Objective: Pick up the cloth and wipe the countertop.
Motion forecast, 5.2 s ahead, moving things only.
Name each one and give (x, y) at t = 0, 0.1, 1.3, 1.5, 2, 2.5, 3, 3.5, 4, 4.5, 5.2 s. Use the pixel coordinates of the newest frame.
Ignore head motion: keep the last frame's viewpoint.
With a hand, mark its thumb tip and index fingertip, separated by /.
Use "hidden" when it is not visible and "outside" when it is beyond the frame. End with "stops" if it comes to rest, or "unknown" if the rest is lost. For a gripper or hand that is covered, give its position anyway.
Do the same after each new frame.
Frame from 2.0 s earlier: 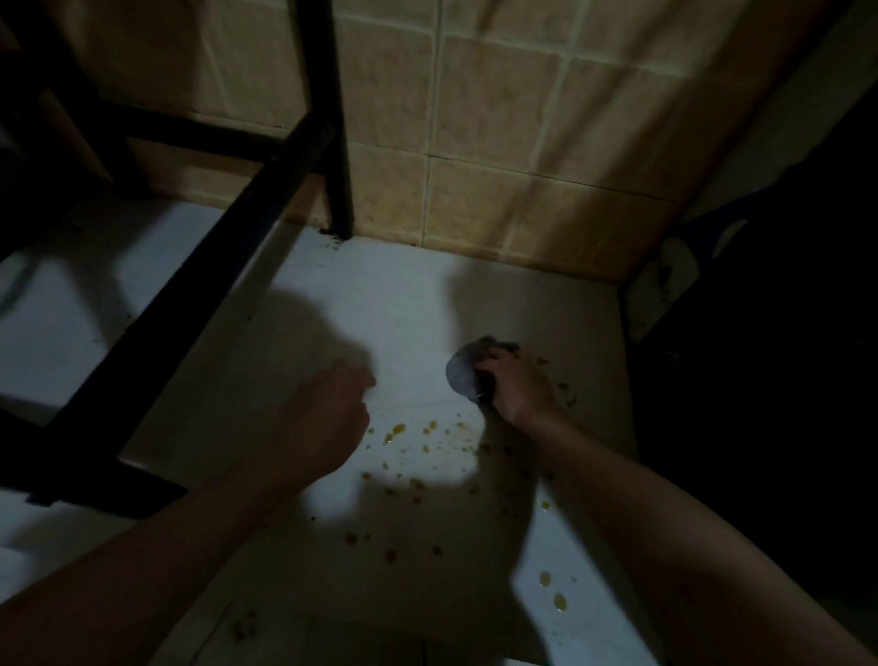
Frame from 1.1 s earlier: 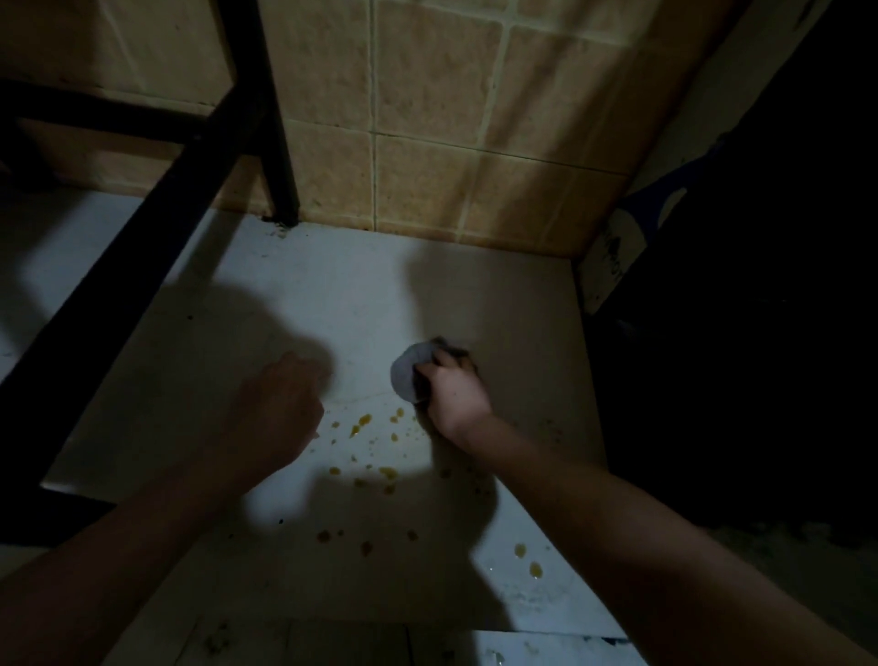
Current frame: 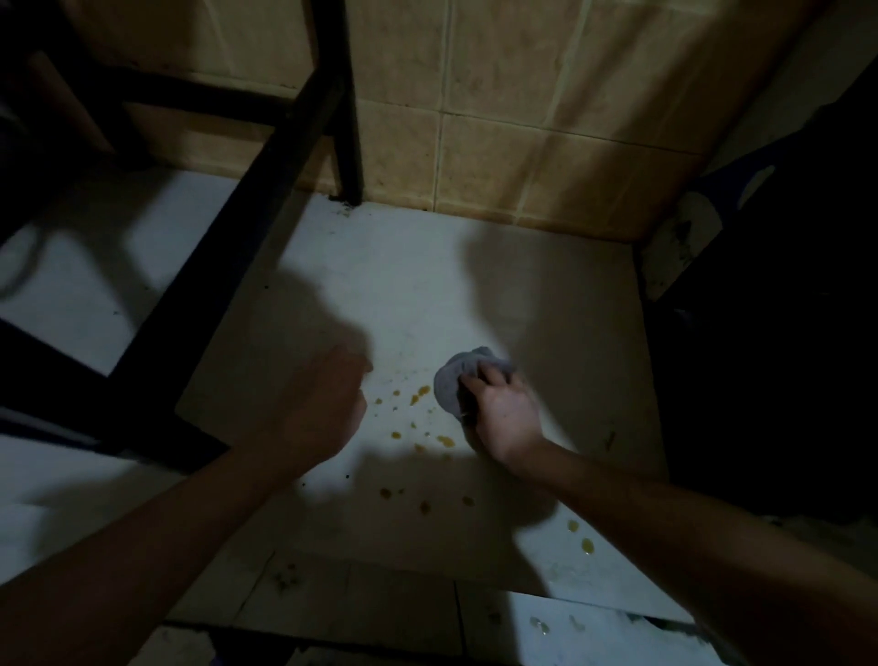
gray cleaning cloth: (465, 380) (436, 378) (537, 425) (575, 435) (562, 496) (586, 467) (506, 512) (392, 490) (396, 419) (386, 469) (397, 369)
left hand: (349, 390)/(360, 370) (341, 396)/(352, 372) (413, 393)/(423, 370) (419, 392)/(427, 370) (438, 413)/(447, 388) (452, 420)/(464, 396) (398, 454)/(412, 430) (304, 503)/(321, 472) (279, 509)/(302, 469) (273, 506)/(295, 464) (315, 469)/(334, 430)
right hand: (472, 414)/(459, 375) (442, 411)/(428, 372) (555, 448)/(534, 423) (585, 453)/(568, 433) (581, 519)/(557, 475) (610, 496)/(591, 451) (523, 547)/(498, 498) (404, 526)/(382, 483) (408, 433)/(391, 399) (396, 513)/(370, 472) (411, 391)/(395, 359)

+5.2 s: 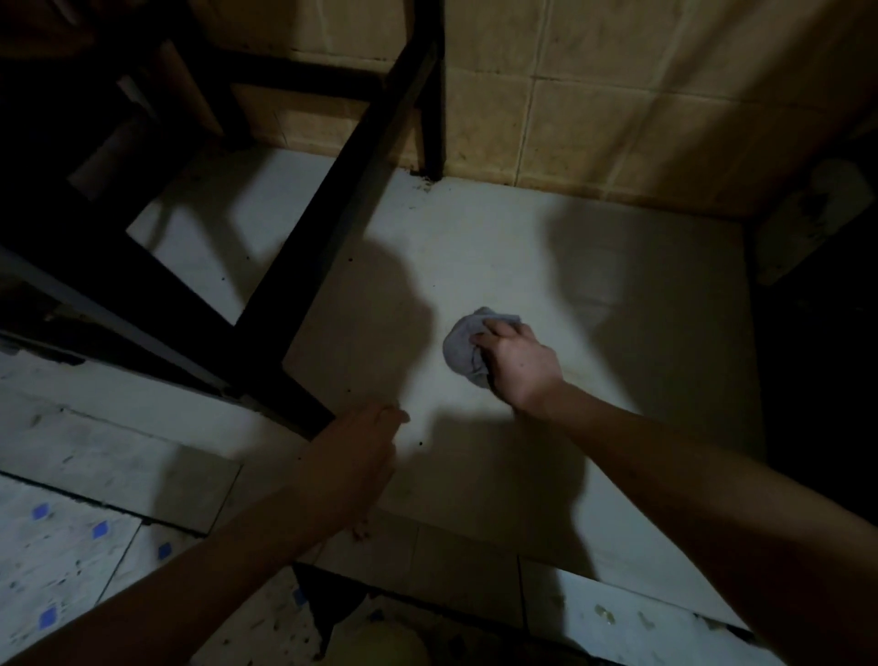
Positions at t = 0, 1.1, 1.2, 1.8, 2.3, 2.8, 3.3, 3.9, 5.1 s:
gray cleaning cloth: (475, 345) (657, 409) (646, 422) (501, 432) (632, 459) (572, 475) (466, 505) (614, 523) (280, 555)
left hand: (397, 433)/(415, 398) (502, 372)/(515, 353) (506, 368)/(519, 350) (465, 365)/(477, 345) (470, 376)/(456, 360) (439, 426)/(451, 392) (431, 422)/(436, 388) (447, 438)/(454, 409) outside/(55, 627)
right hand: (487, 367)/(472, 335) (669, 430)/(661, 392) (659, 451)/(645, 405) (511, 461)/(492, 421) (651, 498)/(627, 446) (590, 504)/(565, 455) (480, 526)/(459, 501) (637, 545)/(602, 499) (291, 549)/(273, 553)

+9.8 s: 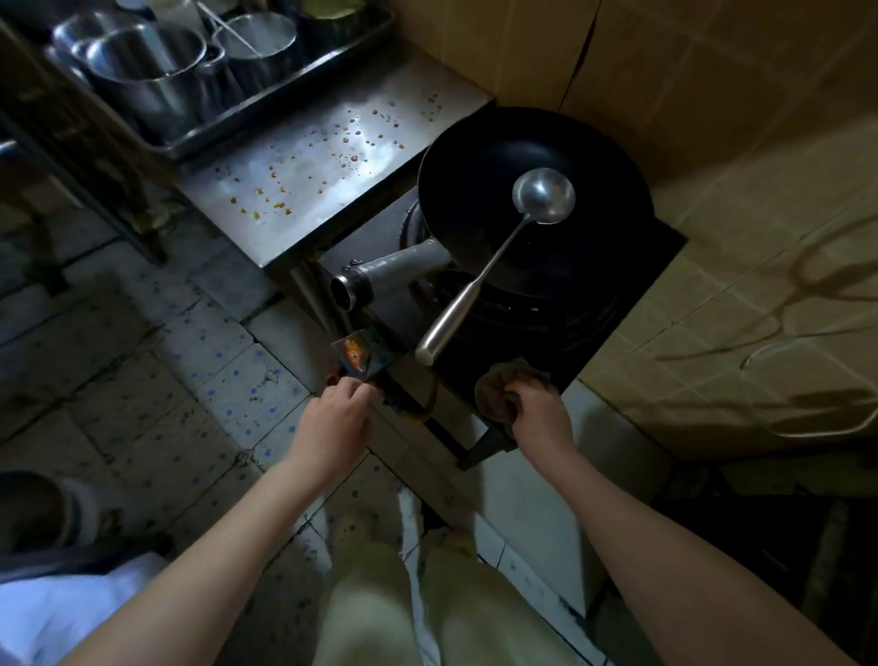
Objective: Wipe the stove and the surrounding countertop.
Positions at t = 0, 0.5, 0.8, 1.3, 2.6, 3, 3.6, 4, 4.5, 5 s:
gray cleaning cloth: (506, 391) (455, 388) (412, 361) (347, 278) (361, 250) (350, 247) (302, 200) (265, 202) (224, 175) (290, 187)
left hand: (366, 411)/(376, 386) (304, 359)/(313, 336) (250, 287)/(273, 271) (255, 245)/(277, 235) (287, 179)/(312, 178) (286, 177)/(310, 176) (222, 160)/(242, 152) (176, 166)/(192, 156) (135, 172)/(146, 161) (152, 166)/(163, 156)
right hand: (513, 401)/(503, 389) (467, 398)/(457, 383) (416, 375)/(411, 358) (351, 294)/(349, 276) (349, 251)/(374, 247) (342, 256)/(354, 248) (293, 211)/(302, 199) (254, 207)/(261, 205) (222, 198)/(219, 181) (279, 195)/(285, 192)

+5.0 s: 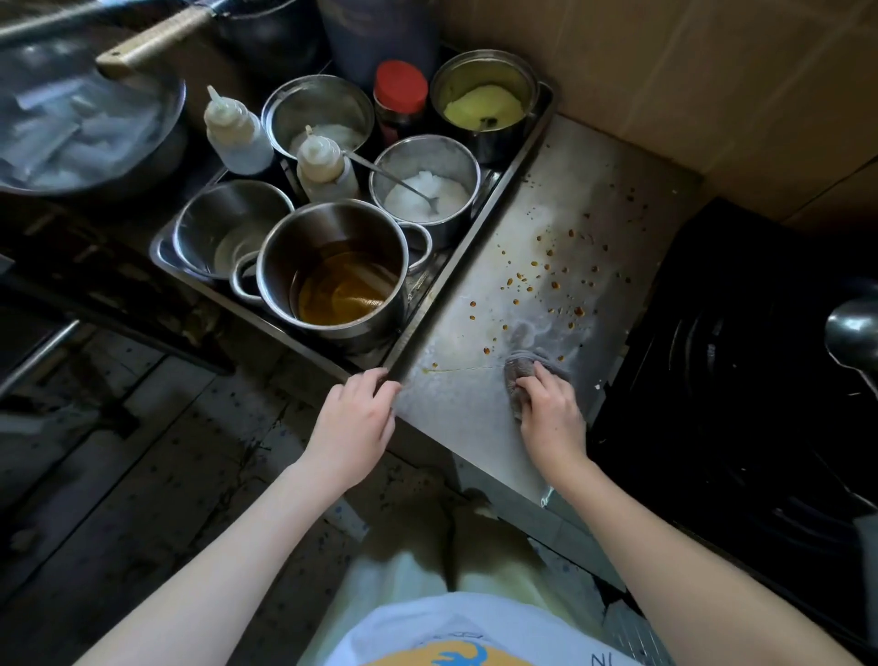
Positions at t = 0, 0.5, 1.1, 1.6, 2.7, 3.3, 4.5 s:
gray cleaning cloth: (530, 379) (436, 359) (536, 356) (503, 302) (588, 296) (512, 246) (533, 248)
left hand: (387, 420)/(388, 395) (358, 427)/(359, 402) (406, 420)/(412, 389) (422, 393)/(430, 366) (468, 342)/(474, 323) (461, 357)/(467, 331) (474, 353)/(479, 324)
right hand: (524, 396)/(518, 382) (433, 385)/(421, 371) (531, 376)/(523, 357) (500, 315)/(489, 306) (580, 309)/(573, 299) (514, 264)/(501, 249) (536, 262)/(525, 253)

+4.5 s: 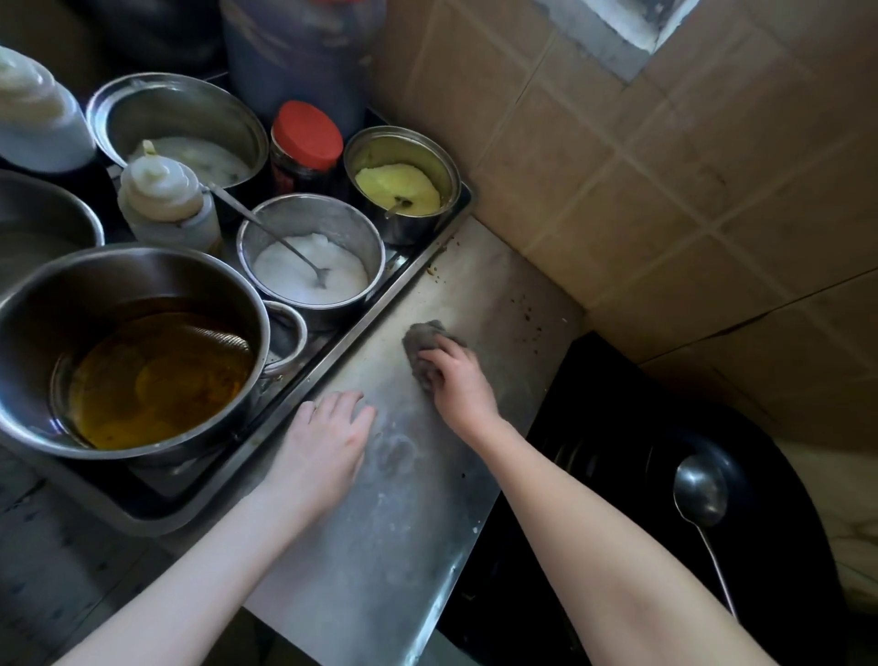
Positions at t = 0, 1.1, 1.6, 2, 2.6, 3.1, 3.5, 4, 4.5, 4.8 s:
gray cleaning cloth: (429, 352) (496, 325) (496, 288) (504, 280) (454, 265) (472, 256) (436, 279) (429, 337) (437, 337) (405, 415)
left hand: (337, 481)/(351, 443) (427, 355)/(434, 332) (420, 345)/(423, 322) (410, 379)/(416, 353) (405, 398)/(413, 367) (406, 414)/(413, 381) (394, 429)/(401, 391) (377, 446)/(384, 405) (359, 461)/(370, 425) (336, 478)/(348, 442)
right hand: (430, 369)/(419, 355) (499, 340)/(488, 327) (498, 294)/(489, 281) (508, 291)/(498, 282) (465, 273)/(446, 263) (480, 267)/(464, 258) (445, 290)/(429, 277) (444, 357)/(426, 344) (442, 361)/(428, 346) (422, 446)/(403, 429)

